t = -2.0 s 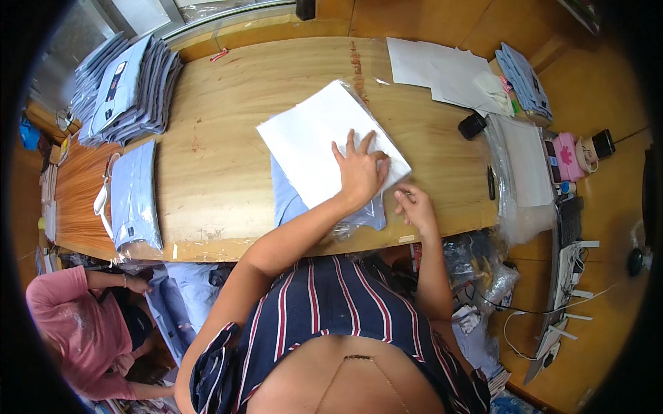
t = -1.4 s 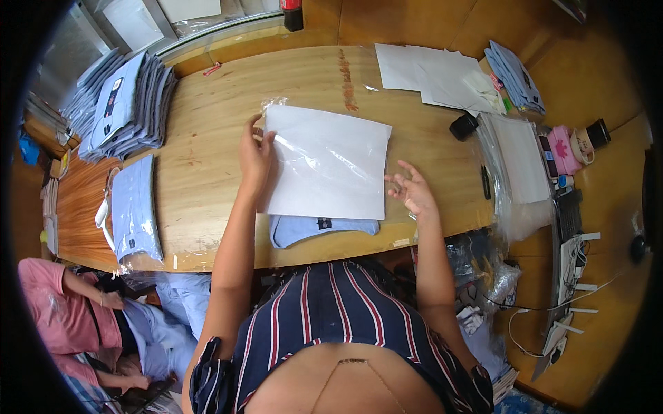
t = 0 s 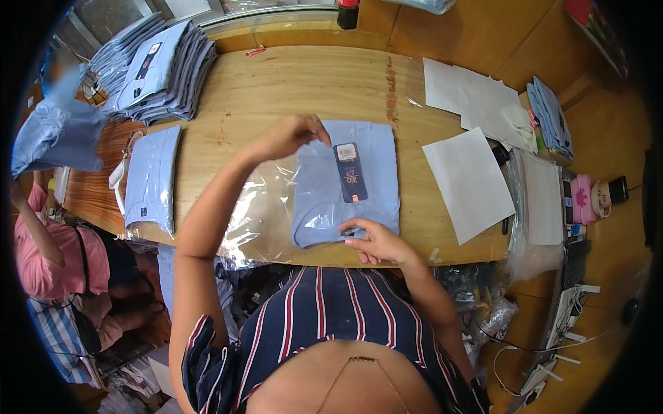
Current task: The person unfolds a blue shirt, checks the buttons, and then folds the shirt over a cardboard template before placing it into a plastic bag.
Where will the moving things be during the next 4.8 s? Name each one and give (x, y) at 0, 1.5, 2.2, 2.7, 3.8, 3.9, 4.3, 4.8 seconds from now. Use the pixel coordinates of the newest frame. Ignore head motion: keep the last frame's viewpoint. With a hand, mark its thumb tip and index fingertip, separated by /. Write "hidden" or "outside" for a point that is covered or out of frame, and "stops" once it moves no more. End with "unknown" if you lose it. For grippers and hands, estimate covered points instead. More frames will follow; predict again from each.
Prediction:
folded light blue shirt with tag: (347, 182) (342, 175) (342, 175) (342, 175) (307, 131) (311, 152) (327, 202) (335, 203)
clear plastic bag: (271, 207) (337, 79) (346, 88) (347, 106) (321, 150) (327, 166) (338, 208) (340, 206)
left hand: (314, 142)/(330, 137) (290, 101)/(289, 98) (298, 134)/(296, 132) (295, 161)/(294, 159) (298, 220)/(299, 222) (316, 243)/(320, 244) (329, 204)/(332, 177) (327, 200)/(329, 175)
right hand: (348, 241)/(342, 233) (397, 100)/(392, 91) (391, 134)/(394, 130) (396, 164)/(400, 160) (380, 210)/(387, 197) (381, 221)/(397, 200) (406, 242)/(409, 225) (410, 208)/(384, 226)

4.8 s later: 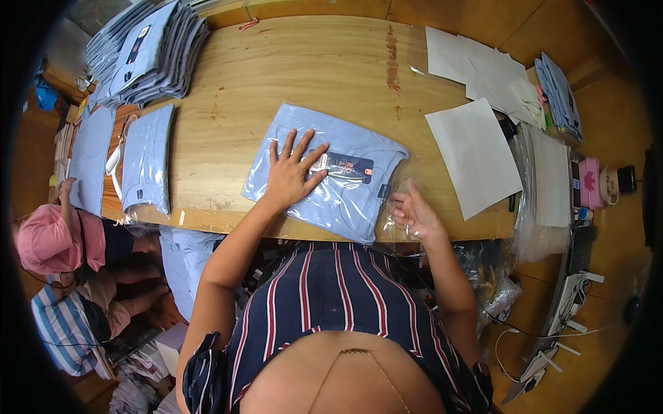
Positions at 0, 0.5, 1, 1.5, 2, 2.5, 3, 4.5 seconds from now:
folded light blue shirt with tag: (326, 172) (329, 170) (334, 175) (360, 178) (362, 104) (339, 121) (339, 124) (347, 124)
clear plastic bag: (338, 177) (338, 177) (341, 181) (350, 174) (364, 79) (348, 136) (349, 128) (359, 130)
left hand: (323, 172)/(325, 145) (323, 172)/(324, 146) (382, 156)/(385, 136) (392, 149)/(388, 134) (311, 10)/outside (307, 185)/(317, 177) (298, 149)/(303, 161) (331, 180)/(333, 176)
right hand: (411, 179)/(385, 198) (395, 206)/(380, 197) (391, 208)/(380, 193) (421, 214)/(432, 185) (436, 44)/(435, 29) (396, 180)/(390, 176) (412, 145)/(406, 149) (446, 128)/(443, 129)

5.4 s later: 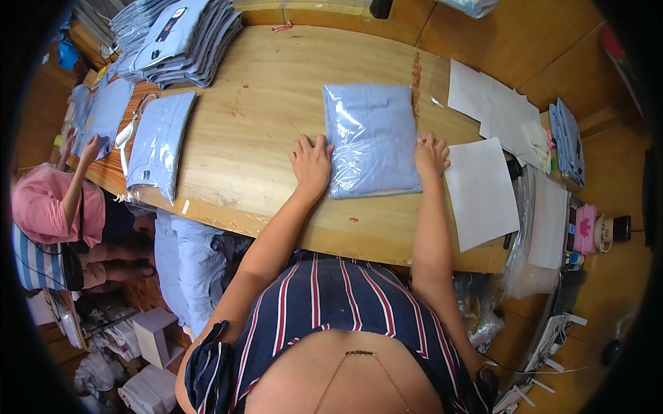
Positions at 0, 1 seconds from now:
left hand: (325, 145)/(320, 142) (318, 160)/(322, 147)
right hand: (423, 141)/(425, 138) (417, 187)/(420, 162)

